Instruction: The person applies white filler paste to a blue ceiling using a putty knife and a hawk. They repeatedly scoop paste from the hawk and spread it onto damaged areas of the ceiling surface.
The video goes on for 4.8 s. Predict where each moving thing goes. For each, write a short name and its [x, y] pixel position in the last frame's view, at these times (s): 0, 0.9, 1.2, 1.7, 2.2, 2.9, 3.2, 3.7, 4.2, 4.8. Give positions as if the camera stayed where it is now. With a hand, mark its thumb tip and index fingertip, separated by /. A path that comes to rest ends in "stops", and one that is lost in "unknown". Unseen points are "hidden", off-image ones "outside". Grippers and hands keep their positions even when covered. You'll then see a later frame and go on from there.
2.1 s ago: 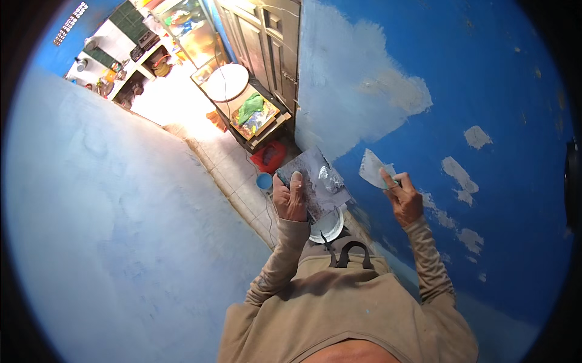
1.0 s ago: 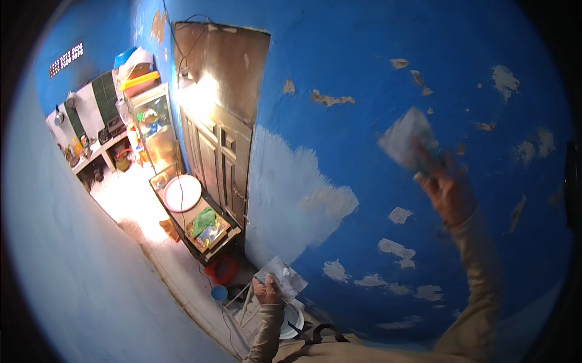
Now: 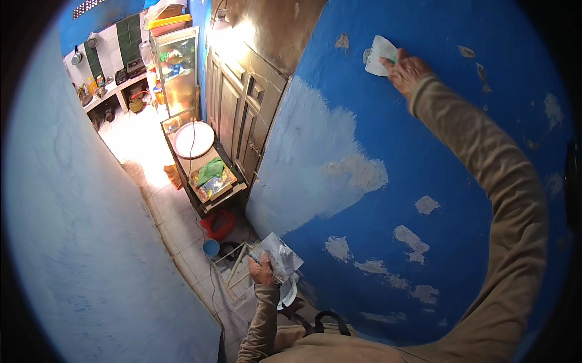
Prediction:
green-handled putty knife: [383, 58] [392, 63] [373, 51] [382, 55] [390, 46] [407, 80] [394, 63] [408, 66] [406, 69] [361, 47]
wide metal scraper (hawk): [276, 257] [254, 263] [258, 263] [252, 268] [251, 266] [251, 265] [250, 265] [256, 266] [258, 263] [250, 267]
left hand: [264, 252]/[260, 253] [240, 260]/[235, 259] [243, 262]/[239, 261] [238, 265]/[236, 264] [237, 264]/[235, 263] [238, 262]/[236, 263] [237, 262]/[236, 261] [242, 263]/[240, 262] [245, 262]/[242, 262] [238, 266]/[231, 263]
right hand: [408, 74]/[384, 60] [412, 80]/[393, 62] [390, 70]/[385, 62] [406, 68]/[385, 52] [407, 64]/[393, 48] [427, 98]/[410, 82] [413, 74]/[396, 59] [426, 73]/[412, 64] [421, 78]/[415, 71] [382, 58]/[365, 43]

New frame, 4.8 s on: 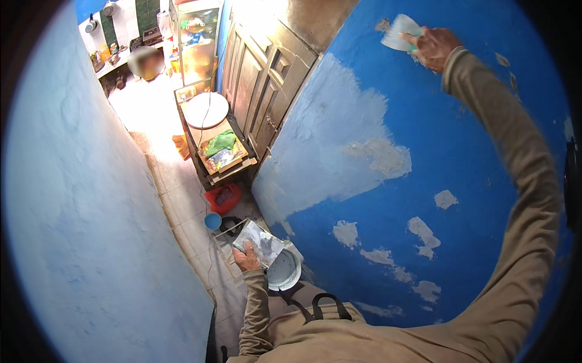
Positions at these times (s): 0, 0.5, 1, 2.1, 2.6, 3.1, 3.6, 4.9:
green-handled putty knife: [403, 34] [390, 29] [394, 20] [393, 28] [380, 54] [356, 130] [295, 208] [386, 82]
wide metal scraper (hawk): [258, 243] [267, 237] [262, 243] [252, 245] [249, 244] [254, 226] [254, 208] [257, 228]
left hand: [247, 241]/[239, 237] [254, 233]/[251, 232] [250, 241]/[246, 239] [240, 244]/[237, 244] [235, 243]/[234, 243] [241, 225]/[238, 224] [244, 210]/[237, 205] [242, 228]/[238, 226]
right hand: [422, 48]/[407, 31] [409, 41]/[389, 26] [412, 33]/[401, 22] [403, 44]/[396, 31] [385, 65]/[386, 65] [379, 142]/[362, 129] [318, 226]/[299, 209] [385, 100]/[392, 84]

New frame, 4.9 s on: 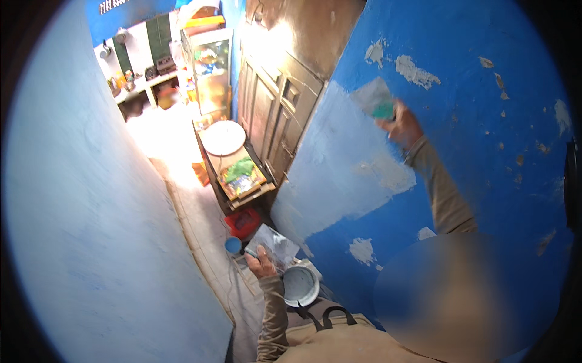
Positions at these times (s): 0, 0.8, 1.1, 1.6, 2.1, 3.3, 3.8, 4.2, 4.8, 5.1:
green-handled putty knife: [376, 102] [356, 79] [361, 62] [359, 73] [361, 89] [371, 80] [369, 119] [370, 37] [392, 61] [375, 51]
wide metal scraper (hawk): [273, 247] [248, 265] [242, 271] [242, 272] [234, 275] [232, 276] [253, 268] [252, 277] stops
left hand: [258, 247]/[254, 246] [236, 268]/[231, 266] [230, 271]/[225, 269] [229, 272]/[223, 269] [221, 273]/[217, 272] [220, 276]/[215, 274] [242, 269]/[230, 270] [238, 277]/[234, 278] stops
right hand: [378, 118]/[382, 102] [345, 86]/[339, 89] [350, 71]/[344, 80] [349, 78]/[342, 84] [353, 94]/[345, 98] [367, 87]/[361, 96] [379, 133]/[378, 103] [385, 43]/[373, 35] [407, 67]/[402, 61] [389, 56]/[383, 50]

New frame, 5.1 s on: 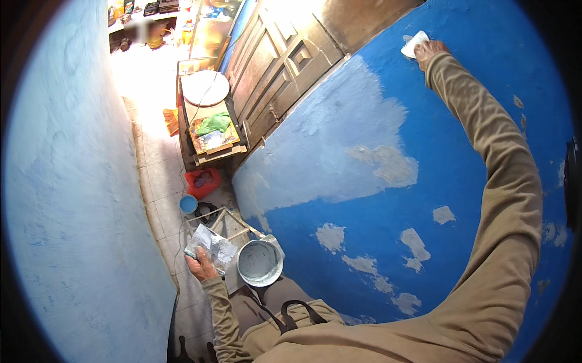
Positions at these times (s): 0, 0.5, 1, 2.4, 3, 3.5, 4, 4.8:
green-handled putty knife: [416, 45] [438, 59] [425, 55] [426, 65] [446, 71] [478, 119] [514, 122] [517, 132]
wide metal scraper (hawk): [212, 248] [214, 251] [217, 246] [215, 245] [213, 247] [217, 239] [262, 208] [240, 210]
left hand: [198, 248]/[194, 246] [200, 251]/[197, 249] [203, 245]/[200, 244] [201, 245]/[195, 241] [200, 247]/[196, 243] [202, 235]/[196, 233] [250, 201]/[242, 198] [228, 202]/[221, 200]
right hand: [429, 56]/[423, 48] [445, 74]/[438, 58] [439, 66]/[436, 64] [438, 79]/[435, 76] [459, 80]/[457, 75] [485, 148]/[483, 121] [503, 147]/[516, 126] [505, 154]/[518, 133]

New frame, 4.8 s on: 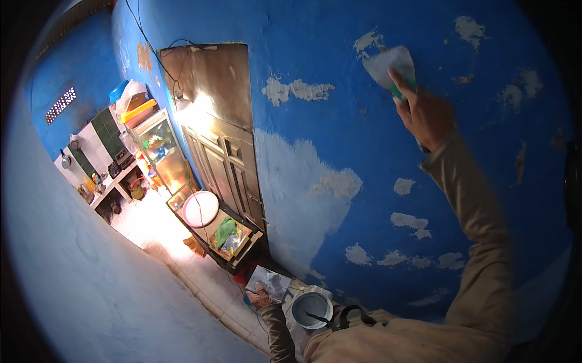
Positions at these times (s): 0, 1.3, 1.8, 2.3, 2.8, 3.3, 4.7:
green-handled putty knife: [394, 72] [361, 181] [316, 236] [354, 228] [403, 67] [418, 82] [413, 100]
wide metal scraper (hawk): [269, 284] [279, 248] [281, 238] [277, 238] [296, 248] [301, 240] [293, 250]
left hand: [257, 284]/[253, 285] [267, 252]/[261, 247] [274, 240]/[273, 238] [277, 246]/[259, 240] [285, 249]/[279, 245] [289, 240]/[286, 235] [281, 249]/[279, 249]
right hand: [401, 102]/[394, 72] [363, 208]/[359, 185] [334, 254]/[321, 234] [367, 246]/[357, 227] [406, 93]/[400, 66] [428, 108]/[418, 83] [410, 123]/[408, 97]

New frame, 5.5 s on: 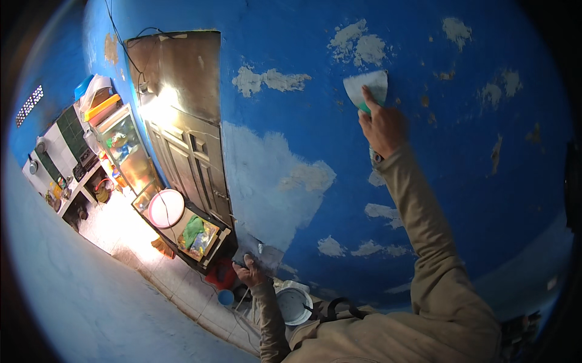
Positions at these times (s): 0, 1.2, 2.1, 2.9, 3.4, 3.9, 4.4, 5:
green-handled putty knife: [366, 93] [341, 233] [336, 221] [427, 115] [432, 126] [429, 128] [444, 117] [454, 119]
wide metal scraper (hawk): [258, 254] [314, 233] [296, 214] [294, 232] [275, 243] [280, 242] stops
left hand: [245, 257]/[243, 255] [304, 225]/[306, 214] [290, 220]/[281, 216] [282, 230]/[276, 224] [263, 244]/[254, 235] [270, 241]/[260, 233] stops
right hand: [361, 111]/[366, 85] [364, 240]/[350, 223] [358, 240]/[340, 224] [419, 144]/[428, 118] [417, 149]/[436, 126] [417, 153]/[432, 127] [435, 143]/[445, 117] [444, 144]/[458, 119]

